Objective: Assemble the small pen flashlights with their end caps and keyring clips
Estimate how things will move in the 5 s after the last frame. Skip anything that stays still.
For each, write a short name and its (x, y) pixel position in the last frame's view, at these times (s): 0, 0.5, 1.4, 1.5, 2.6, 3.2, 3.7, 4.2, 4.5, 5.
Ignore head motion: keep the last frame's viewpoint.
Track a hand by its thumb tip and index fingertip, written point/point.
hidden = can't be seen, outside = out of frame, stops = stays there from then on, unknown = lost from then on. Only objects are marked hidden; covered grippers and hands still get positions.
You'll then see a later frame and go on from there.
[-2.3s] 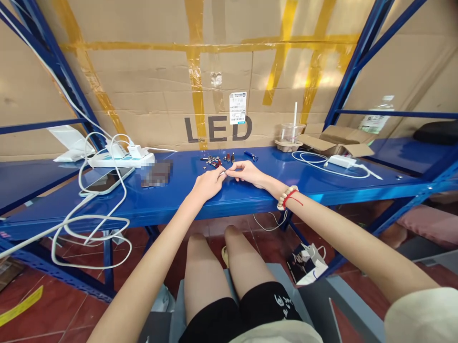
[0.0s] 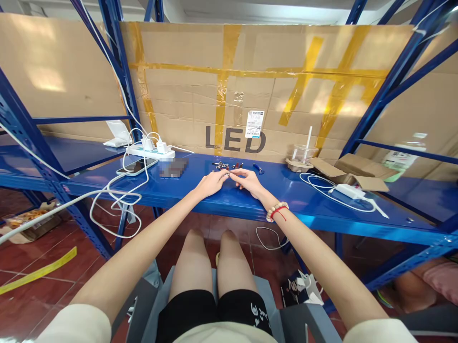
right hand: (229, 175)/(230, 173) (227, 180)/(232, 179) (226, 178)/(232, 183) (226, 178)/(232, 185) (228, 177)/(229, 176) (227, 179)/(230, 181) (226, 177)/(230, 182) (227, 174)/(231, 178) stops

